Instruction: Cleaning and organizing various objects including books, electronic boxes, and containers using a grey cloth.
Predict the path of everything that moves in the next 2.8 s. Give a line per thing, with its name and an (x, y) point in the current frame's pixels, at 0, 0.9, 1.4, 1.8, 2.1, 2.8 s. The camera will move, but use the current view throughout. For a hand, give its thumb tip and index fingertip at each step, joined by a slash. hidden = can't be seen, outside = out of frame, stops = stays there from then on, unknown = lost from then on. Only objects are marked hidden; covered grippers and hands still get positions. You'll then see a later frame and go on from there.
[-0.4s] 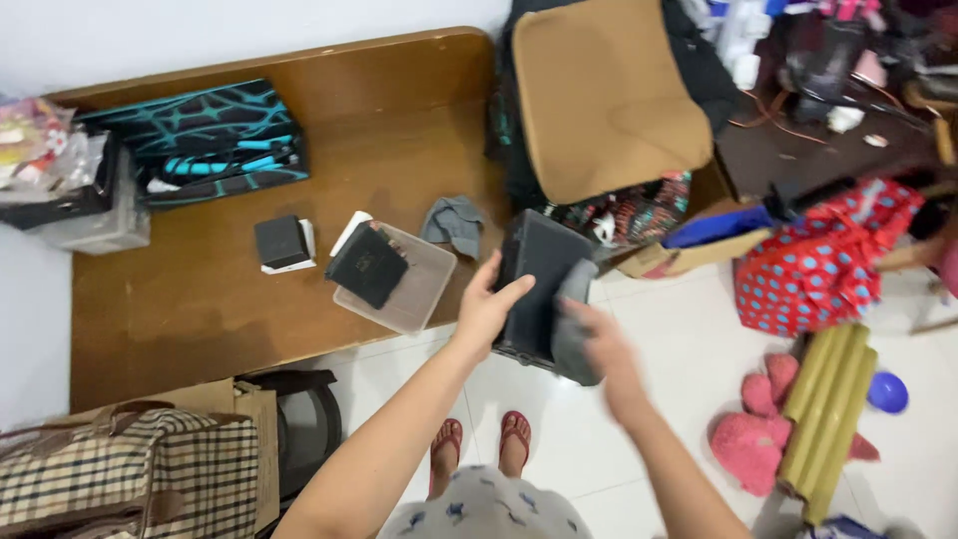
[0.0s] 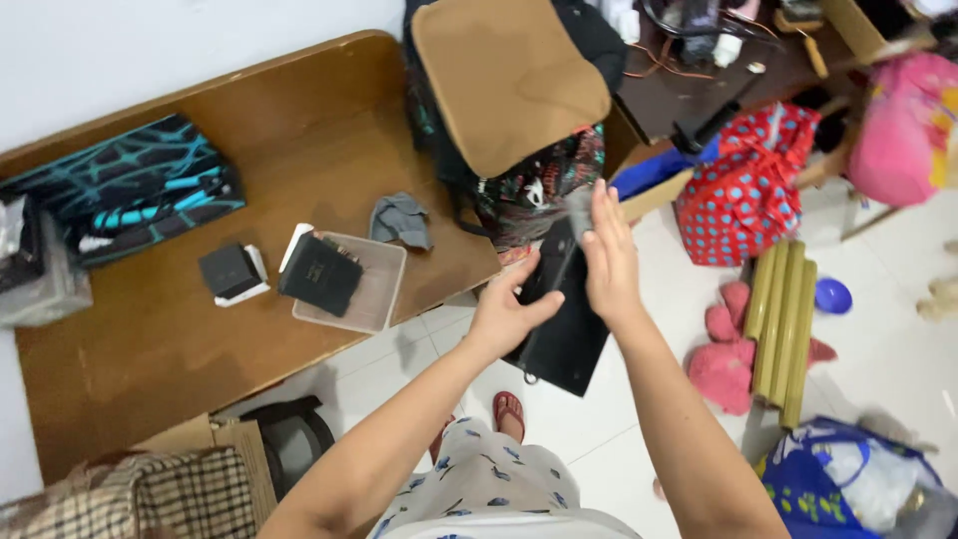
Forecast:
black rectangular case: (563, 311) (663, 287) (625, 274) (635, 315) (638, 296) (569, 245)
grey cloth: (578, 213) (761, 264) (697, 231) (733, 242) (754, 249) (608, 268)
left hand: (555, 296)/(534, 252) (632, 312)/(629, 228) (612, 312)/(622, 206) (606, 336)/(647, 237) (593, 304)/(596, 220) (541, 202)/(590, 210)
right hand: (586, 238)/(592, 194) (800, 277)/(769, 252) (660, 271)/(664, 246) (626, 238)/(636, 241) (791, 185)/(738, 183) (535, 331)/(556, 265)

